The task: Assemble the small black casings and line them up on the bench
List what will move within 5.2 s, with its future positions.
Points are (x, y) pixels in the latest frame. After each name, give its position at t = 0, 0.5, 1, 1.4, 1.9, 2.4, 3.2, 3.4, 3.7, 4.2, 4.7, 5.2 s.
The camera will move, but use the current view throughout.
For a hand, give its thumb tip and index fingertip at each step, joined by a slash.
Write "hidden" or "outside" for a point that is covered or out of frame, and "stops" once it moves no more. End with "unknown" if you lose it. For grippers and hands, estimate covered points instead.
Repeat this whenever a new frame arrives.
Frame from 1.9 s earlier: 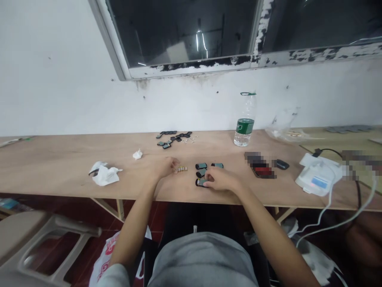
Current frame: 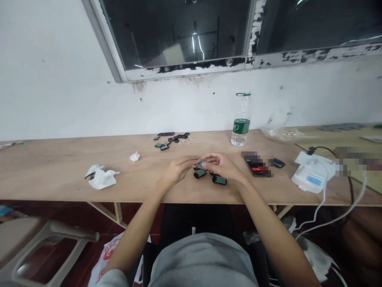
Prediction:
small black casing with grey-green face: (202, 164) (199, 177) (201, 181) stops
small black casing with grey-green face: (215, 166) (215, 166) (215, 166) (215, 166) (215, 166) (215, 166) (222, 163) (222, 164) (223, 163) (219, 160) (203, 163) (203, 163)
tiny gold metal insert: hidden (184, 157) (174, 170) (173, 171) (173, 171) (173, 171) (173, 171) (174, 171) (174, 170) (175, 162) (196, 162) (199, 163)
left hand: (193, 166)/(202, 161) (184, 158)/(188, 157) (171, 172)/(176, 168) (172, 163)/(174, 166) (170, 166)/(174, 166) (170, 165)/(174, 165) (174, 172)/(172, 169) unknown
right hand: (201, 165)/(200, 161) (200, 179)/(200, 174) (202, 175)/(207, 176) (222, 158)/(224, 162) (225, 164)/(230, 169) (225, 167)/(227, 169) (226, 165)/(224, 165) (225, 166)/(225, 166) (227, 166)/(224, 162) (221, 159)/(217, 157) (205, 162)/(202, 160) (204, 163)/(201, 161)

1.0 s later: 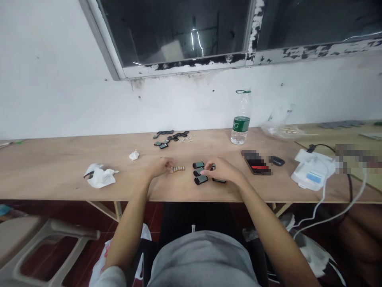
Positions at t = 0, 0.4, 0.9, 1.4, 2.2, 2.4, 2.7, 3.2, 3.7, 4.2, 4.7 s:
small black casing with grey-green face: (214, 164) (214, 164) (214, 164) (214, 164) (221, 162) (222, 162) (222, 162) (219, 158) (203, 161) (202, 162) (217, 156)
tiny gold metal insert: (174, 169) (173, 170) (173, 170) (173, 170) (173, 170) (173, 169) (173, 169) (174, 161) (195, 160) (198, 161) (214, 154)
left hand: (171, 171)/(175, 167) (172, 162)/(173, 164) (169, 164)/(174, 165) (170, 164)/(173, 164) (173, 171)/(172, 168) unknown
right hand: (202, 173)/(206, 175) (221, 156)/(223, 161) (225, 162)/(229, 167) (224, 165)/(227, 167) (225, 163)/(223, 163) (225, 164)/(225, 164) (227, 164)/(224, 160) (221, 157)/(217, 156) (204, 160)/(201, 158) (203, 162)/(201, 160) (217, 155)/(218, 154)

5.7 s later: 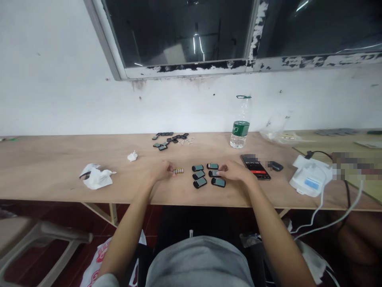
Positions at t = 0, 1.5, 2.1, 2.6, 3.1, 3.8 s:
small black casing with grey-green face: (218, 182) (218, 182) (218, 182) (216, 182) (203, 165) (201, 167)
small black casing with grey-green face: (214, 173) (201, 168) (213, 172) stops
tiny gold metal insert: (174, 171) (197, 166) (209, 171) (209, 170) hidden hidden
tiny gold metal insert: (177, 171) (177, 171) (177, 171) (177, 171) (190, 166) (196, 167)
left hand: (173, 175)/(174, 172) (200, 172)/(197, 164) (179, 172)/(179, 167) (176, 174)/(175, 171) (192, 168)/(192, 164) (199, 170)/(196, 165)
right hand: (216, 175)/(220, 175) (204, 167)/(201, 165) (215, 170)/(218, 168) (220, 187)/(223, 181) (206, 165)/(205, 162) (202, 167)/(201, 164)

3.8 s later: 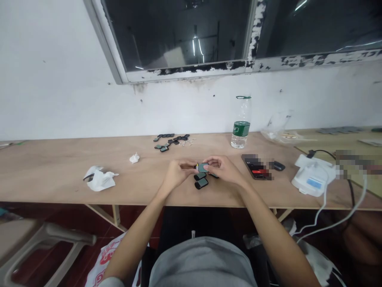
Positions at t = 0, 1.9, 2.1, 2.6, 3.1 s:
small black casing with grey-green face: (202, 168) (217, 181) hidden hidden hidden
tiny gold metal insert: (197, 168) (213, 181) hidden hidden hidden
left hand: (200, 171)/(197, 166) (194, 174)/(196, 173) (180, 172)/(181, 171) (179, 175)/(179, 172) (177, 178)/(179, 176)
right hand: (203, 168)/(202, 165) (217, 179)/(214, 182) (206, 182)/(200, 180) (201, 187)/(198, 184) (202, 190)/(201, 185)

